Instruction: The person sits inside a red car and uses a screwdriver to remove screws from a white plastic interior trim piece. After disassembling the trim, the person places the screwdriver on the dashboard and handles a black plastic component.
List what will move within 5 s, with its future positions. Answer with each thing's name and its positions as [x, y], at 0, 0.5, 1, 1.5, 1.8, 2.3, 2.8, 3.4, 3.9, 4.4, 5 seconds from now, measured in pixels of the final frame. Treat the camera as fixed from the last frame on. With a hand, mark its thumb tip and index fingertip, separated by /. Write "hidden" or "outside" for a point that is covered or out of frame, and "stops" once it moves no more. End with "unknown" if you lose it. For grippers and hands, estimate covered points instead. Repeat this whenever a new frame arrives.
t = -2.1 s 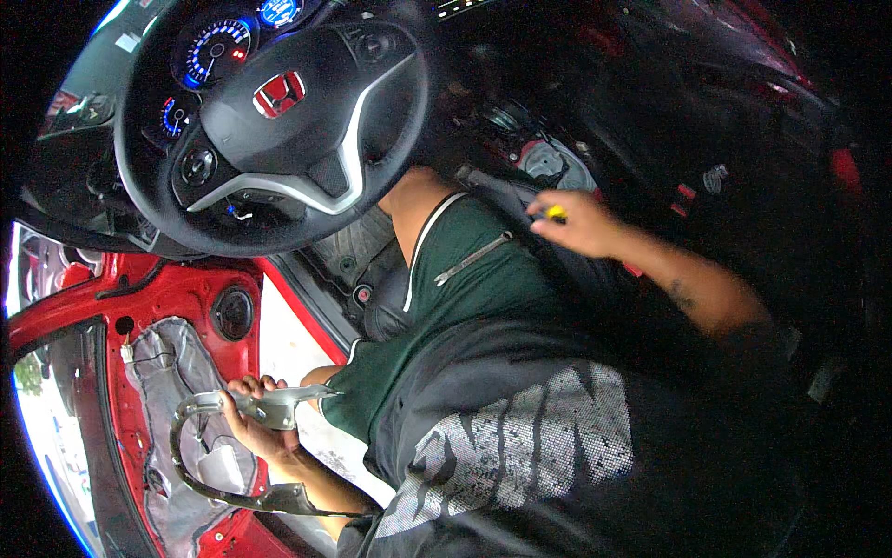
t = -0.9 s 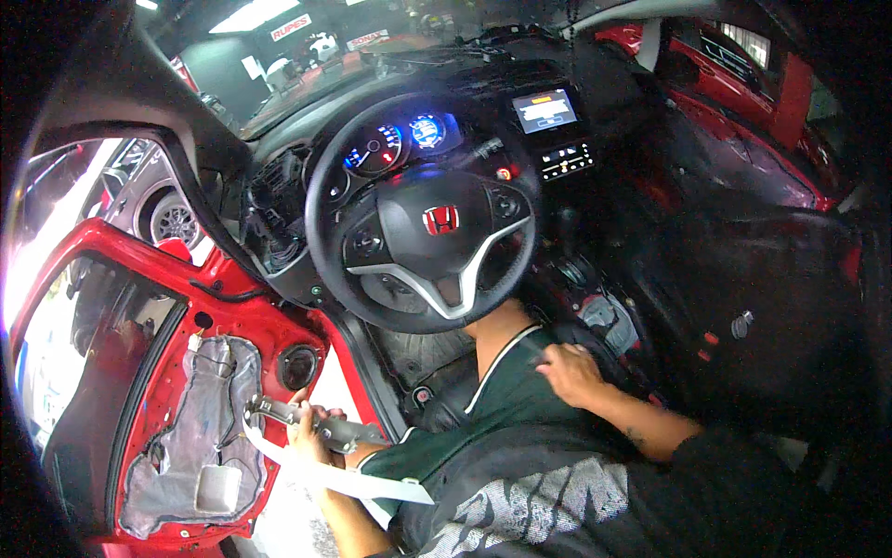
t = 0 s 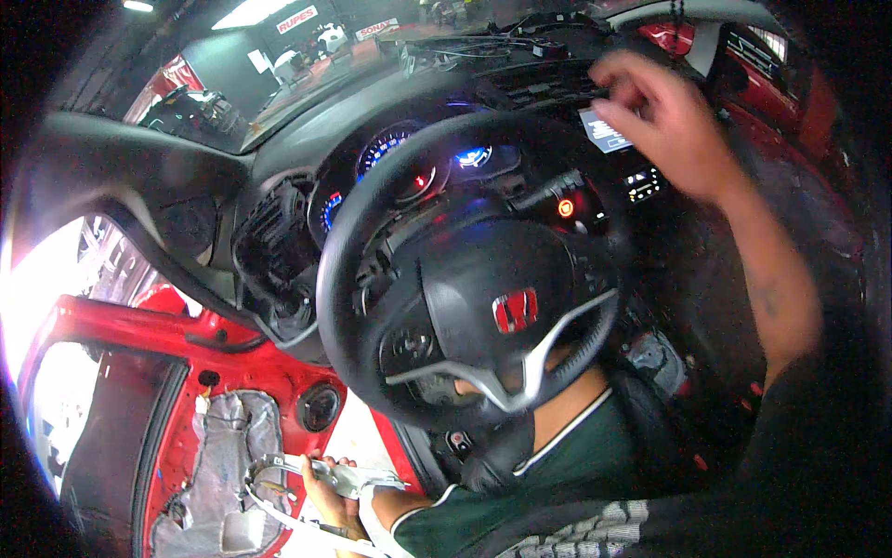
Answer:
U-shaped silver-white trim piece: [307, 505] [278, 471] [288, 473] [289, 471] [291, 472] [303, 482] [310, 516] outside outside outside outside
bunch of silver trim frames: [509, 49] [509, 49] [442, 46] [415, 23] [430, 10] [460, 5] outside [243, 501] [286, 535] [294, 527] [298, 516]
left hand: [300, 458]/[316, 453] [283, 432]/[298, 431] [293, 432]/[308, 431] [292, 431]/[308, 427] [294, 432]/[310, 428] [307, 437]/[326, 436] [301, 463]/[329, 470] [368, 522]/[405, 508] outside/[283, 515] [318, 555]/[317, 510] [314, 527]/[319, 504]
right hand: [602, 115]/[599, 82] [489, 72]/[449, 41] [482, 52]/[455, 38] [454, 41]/[425, 28] [458, 24]/[415, 13] [495, 23]/[469, 7] [536, 25]/outside [414, 463]/[365, 436] [327, 552]/[310, 542] [367, 544]/[344, 523] [382, 540]/[350, 507]

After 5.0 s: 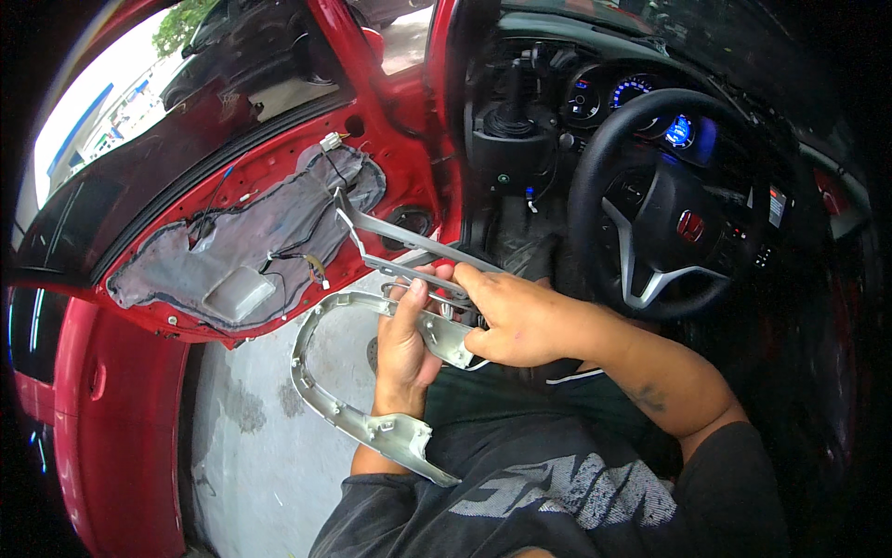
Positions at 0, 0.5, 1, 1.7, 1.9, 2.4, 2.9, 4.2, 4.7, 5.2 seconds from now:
U-shaped silver-white trim piece: [358, 377] [339, 319] [354, 269] [339, 276] [367, 270] [365, 271] [342, 276] [374, 346] [394, 349] [394, 349]
bunch of silver trim frames: [415, 258] [406, 258] [384, 250] [367, 257] [367, 244] [377, 241] [367, 245] [436, 263] [435, 270] [432, 272]
dark rectangular vent surround: [681, 53] [681, 53] [681, 53] [662, 41] [690, 50] [736, 90] [740, 93] [526, 204] [476, 239] [484, 246]
long silver trim strip: hidden [740, 97] [740, 97] [740, 97] [740, 97] [740, 97] hidden [459, 216] [432, 223] [437, 220]
left hand: [414, 282]/[430, 267] [348, 266]/[362, 253] [360, 244]/[370, 250] [344, 240]/[351, 249] [348, 239]/[357, 246] [346, 239]/[358, 244] [336, 242]/[345, 242] [428, 282]/[437, 276] [453, 300]/[465, 292] [455, 304]/[468, 289]
right hand: [473, 334]/[461, 287] [685, 202]/[680, 165] [698, 65]/[698, 65] [664, 54]/[672, 57] [700, 58]/[717, 68] [734, 106]/[731, 93] [745, 123]/[743, 107] [542, 303]/[542, 279] [527, 317]/[509, 299] [542, 319]/[518, 297]

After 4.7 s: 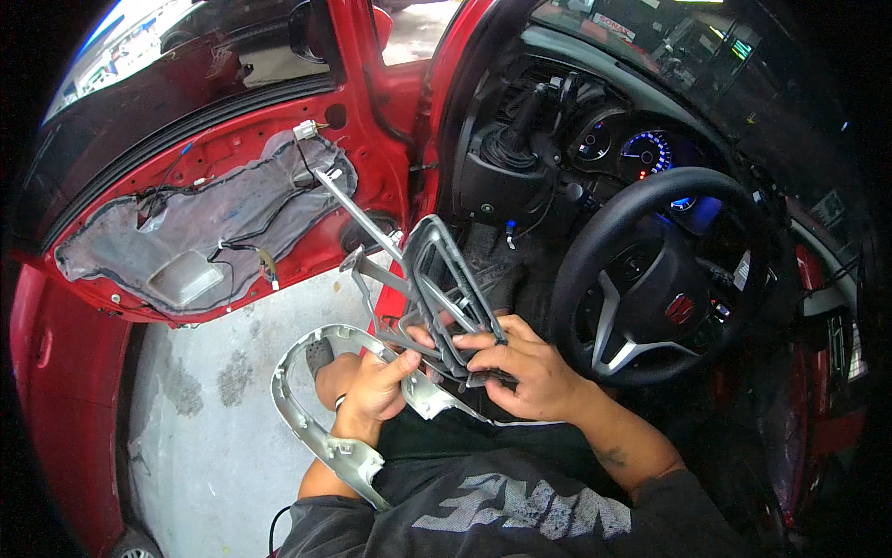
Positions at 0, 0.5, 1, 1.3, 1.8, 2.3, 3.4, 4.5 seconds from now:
U-shaped silver-white trim piece: [341, 398] [342, 402] [353, 406] [355, 411] [353, 400] [345, 403] [357, 408] [233, 380]
bunch of silver trim frames: [397, 314] [394, 319] [424, 324] [421, 328] [404, 330] [403, 338] [370, 328] [242, 308]
dark rectangular vent surround: [450, 290] [458, 301] [477, 303] [478, 307] [469, 297] [471, 306] [481, 286] [280, 259]
long silver trim strip: [401, 257] [408, 255] [412, 278] [418, 278] [399, 282] [418, 289] [366, 288] [229, 293]
left hand: [413, 354]/[426, 342] [416, 362]/[431, 343] [435, 375]/[457, 334] [440, 389]/[460, 340] [425, 364]/[436, 343] [415, 371]/[427, 350] [393, 348]/[408, 308] [270, 323]/[265, 313]
right hand: [490, 379]/[475, 363] [506, 385]/[486, 362] [523, 389]/[499, 371] [512, 396]/[499, 370] [490, 384]/[485, 359] [487, 390]/[505, 364] [503, 353]/[513, 327] [319, 306]/[310, 286]

